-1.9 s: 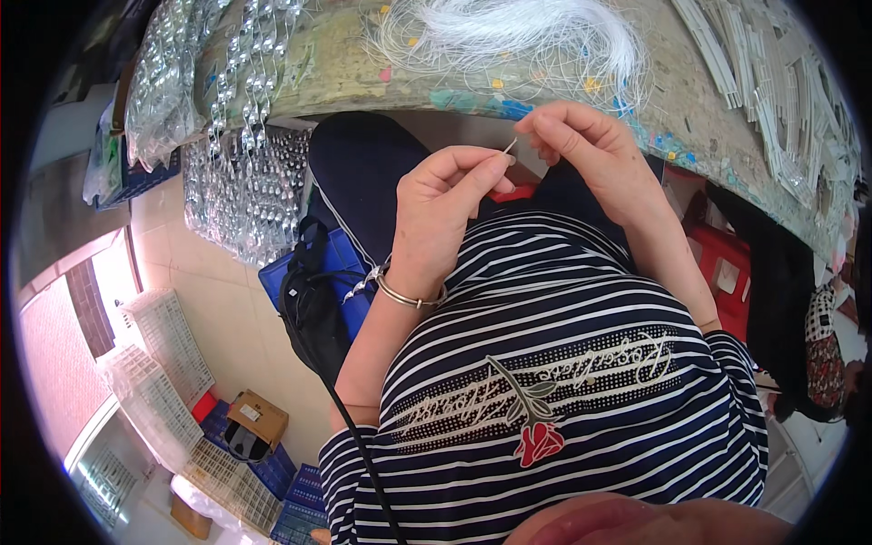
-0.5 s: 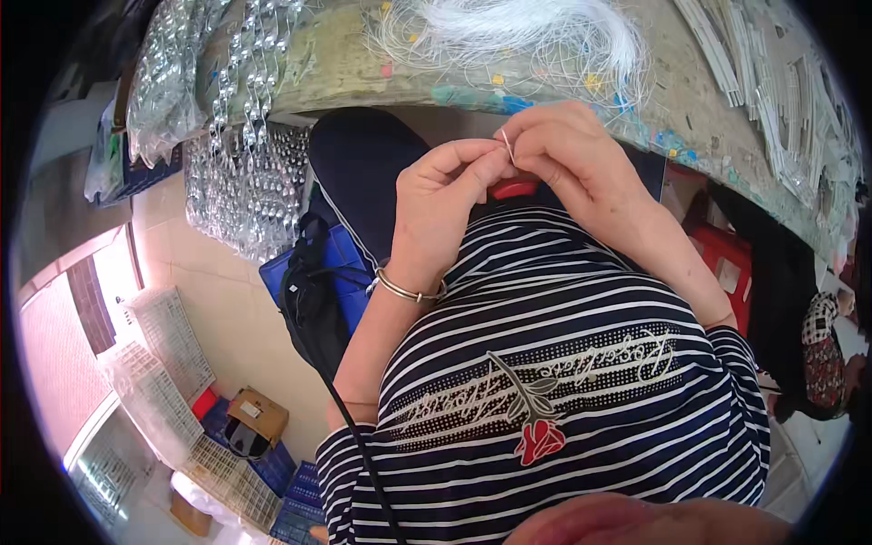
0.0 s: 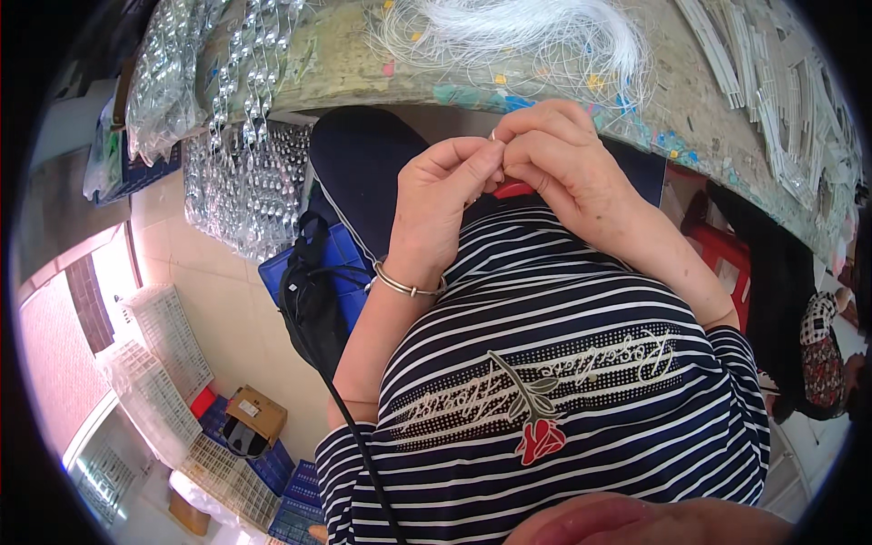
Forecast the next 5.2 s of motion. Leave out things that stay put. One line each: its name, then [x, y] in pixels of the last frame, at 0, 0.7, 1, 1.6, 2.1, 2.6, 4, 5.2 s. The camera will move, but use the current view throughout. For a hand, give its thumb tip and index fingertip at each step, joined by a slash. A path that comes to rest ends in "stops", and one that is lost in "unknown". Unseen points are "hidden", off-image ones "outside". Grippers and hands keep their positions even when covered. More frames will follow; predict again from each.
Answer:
twisted silver strip: [375, 281] [380, 278] [380, 276] [389, 264] [375, 279] [381, 274] [369, 284] [349, 279]
thin white string: [493, 138] [514, 147] [505, 141] [501, 148] [505, 150] [507, 152] [553, 161] [513, 175]
left hand: [491, 152]/[500, 150] [509, 161]/[514, 156] [503, 159]/[507, 151] [500, 168]/[502, 162] [496, 159]/[502, 159] [505, 167]/[506, 159] [500, 223]/[509, 195] [455, 201]/[455, 190]
right hand: [519, 169]/[516, 166] [522, 140]/[513, 144] [536, 132]/[524, 129] [526, 159]/[523, 145] [520, 155]/[517, 152] [520, 154]/[516, 154] [623, 79]/[615, 87] [576, 170]/[574, 170]

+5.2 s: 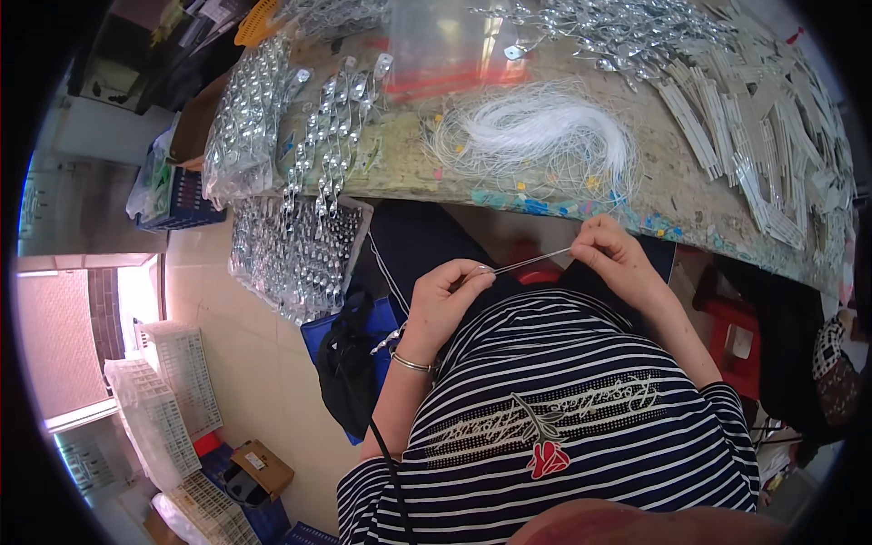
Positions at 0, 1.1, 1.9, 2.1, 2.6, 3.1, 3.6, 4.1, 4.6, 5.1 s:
twisted silver strip: [396, 335] [397, 213] hidden hidden hidden hidden hidden hidden hidden hidden
twisted silver strip: hidden hidden hidden hidden [596, 36] [509, 183] [475, 220] [473, 222] [480, 220] [462, 225]
thin white string: hidden hidden hidden hidden hidden hidden hidden hidden [568, 176] [544, 198]
left hand: [485, 280]/[486, 272] [395, 232]/[398, 230] [425, 205]/[427, 188] [461, 237]/[466, 223] [457, 225]/[460, 207] [503, 209]/[497, 171] [478, 234]/[487, 227] [487, 231]/[492, 220] [494, 224]/[499, 210] [485, 230]/[491, 229]
right hand: [578, 254]/[577, 254] [608, 183]/[601, 190] [596, 81]/[589, 76] [590, 67]/[585, 54] outside [539, 163]/[518, 166] [543, 192]/[542, 183] [614, 112]/[607, 111] [622, 156]/[614, 142] [605, 163]/[597, 152]

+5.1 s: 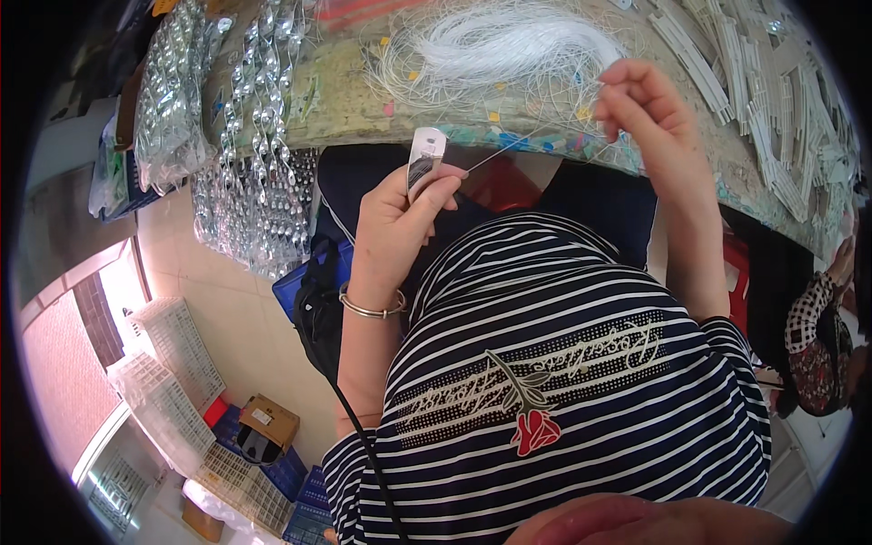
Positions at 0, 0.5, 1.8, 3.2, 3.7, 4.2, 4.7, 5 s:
twisted silver strip: [421, 174] [454, 169] [468, 161] [476, 176] [475, 180] [387, 256] [378, 238] [382, 238]
thin white string: [525, 139] [489, 160] [502, 140] [494, 148] [500, 155] [493, 174] [486, 192] [492, 211]
left hand: [450, 180]/[458, 176] [476, 182]/[477, 183] [465, 179]/[465, 146] [487, 197]/[481, 149] [481, 203]/[482, 153] [486, 221]/[510, 181] [468, 228]/[508, 205] [479, 239]/[516, 223]
right hand: [608, 99]/[597, 83] [567, 143]/[552, 108] [522, 149]/[518, 145] [511, 155]/[508, 153] [517, 157]/[508, 148] [514, 147]/[498, 171] [525, 156]/[503, 173] [497, 188]/[494, 207]

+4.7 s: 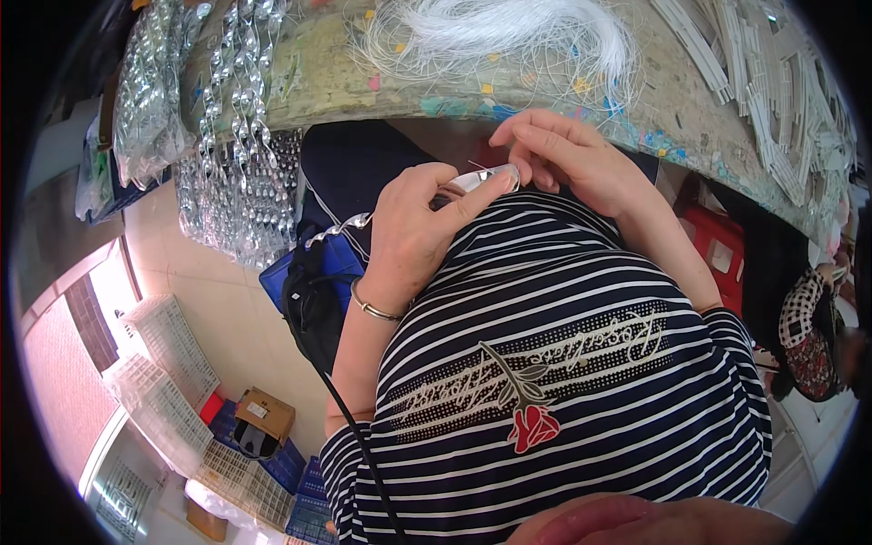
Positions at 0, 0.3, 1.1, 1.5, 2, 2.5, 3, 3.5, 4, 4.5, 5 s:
twisted silver strip: [365, 219] [370, 220] [376, 245] [367, 258] [348, 263] [348, 264] [361, 252] stops
thin white string: [480, 168] [487, 187] [493, 184] [490, 181] [485, 177] [505, 149] [502, 143] [509, 143] [500, 144] [502, 153] [503, 154]
left hand: [461, 206]/[504, 180] [473, 218]/[513, 200] [475, 216]/[488, 182] [488, 186]/[492, 170] [453, 195]/[457, 188] [444, 175]/[449, 168] [475, 168]/[479, 159] [479, 163]/[486, 154] [495, 167]/[501, 154] [495, 169]/[500, 162] [500, 175]/[503, 166]
right hand: [522, 129]/[498, 147] [492, 163]/[488, 184] [494, 163]/[491, 171] [487, 159]/[482, 169] [521, 154]/[514, 145] [572, 132]/[569, 127] [540, 132]/[537, 127] [539, 127]/[538, 130] [517, 133]/[511, 135] [509, 143]/[502, 145] [504, 145]/[496, 147]

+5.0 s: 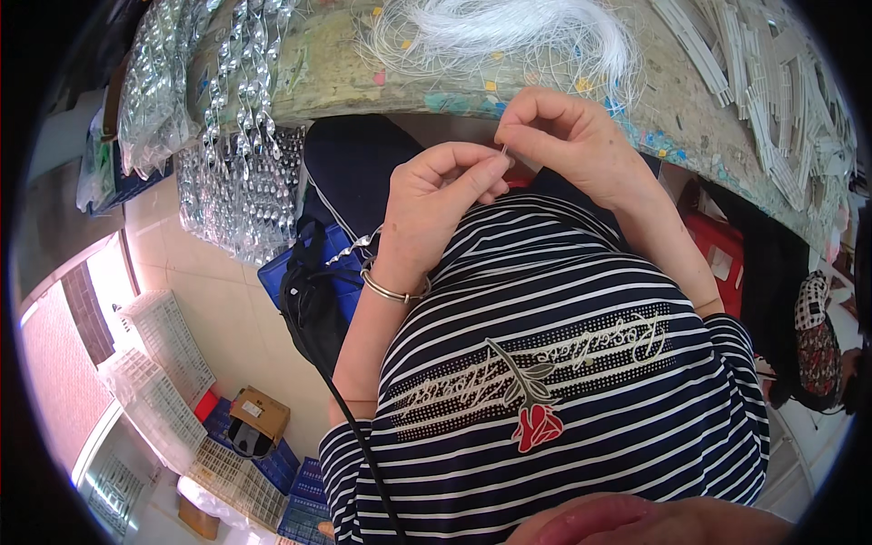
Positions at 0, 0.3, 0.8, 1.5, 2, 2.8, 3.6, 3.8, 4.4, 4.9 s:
twisted silver strip: [367, 240] [365, 241] [367, 240] [372, 229] [369, 248] [372, 251] [376, 246] [380, 238] [370, 258] [375, 250]
thin white string: [505, 149] [498, 140] [502, 149] [513, 123] [479, 130] [497, 148] [482, 140] stops
left hand: [502, 169]/[505, 161] [488, 155]/[492, 145] [493, 159]/[495, 147] [483, 155]/[484, 146] [480, 147]/[489, 138] [488, 162]/[488, 158] stops
right hand: [506, 139]/[498, 141] [514, 131]/[502, 136] [517, 141]/[501, 137] [543, 115]/[527, 130] [501, 164]/[499, 154] [504, 139]/[505, 144] [509, 148]/[502, 136] [511, 145]/[505, 136] [501, 151]/[499, 147] [500, 145]/[496, 146]

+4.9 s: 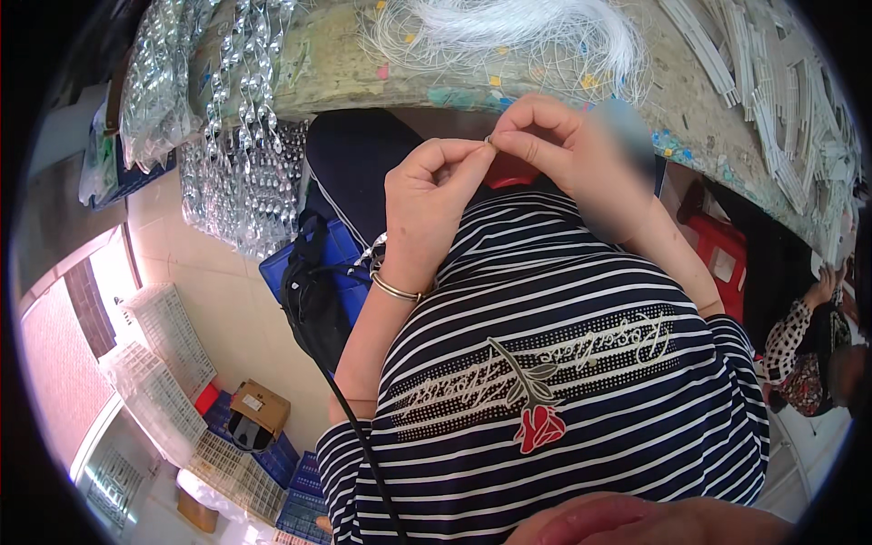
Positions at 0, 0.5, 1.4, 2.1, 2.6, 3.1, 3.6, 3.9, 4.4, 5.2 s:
twisted silver strip: [376, 245] [375, 247] [362, 251] [429, 201] [388, 183] [228, 54] [244, 50] hidden hidden hidden
thin white string: [488, 139] [491, 140] [501, 168] [543, 85] hidden hidden hidden hidden hidden hidden
twisted silver strip: hidden hidden hidden hidden hidden hidden outside outside [385, 205] [476, 133]
left hand: [487, 154]/[487, 151] [489, 155]/[488, 147] [486, 173]/[490, 170] [430, 222]/[437, 205] [380, 217]/[385, 195] [239, 88]/[227, 74] [265, 85]/[250, 56] [323, 111]/[311, 83] [504, 135]/[503, 86] [486, 150]/[493, 112]
right hand: [504, 141]/[500, 142] [510, 141]/[500, 139] [515, 162]/[510, 162] [604, 50]/[600, 64] [582, 40]/[579, 50] [582, 49]/[577, 53] outside outside [538, 103]/[524, 94] [541, 148]/[550, 138]

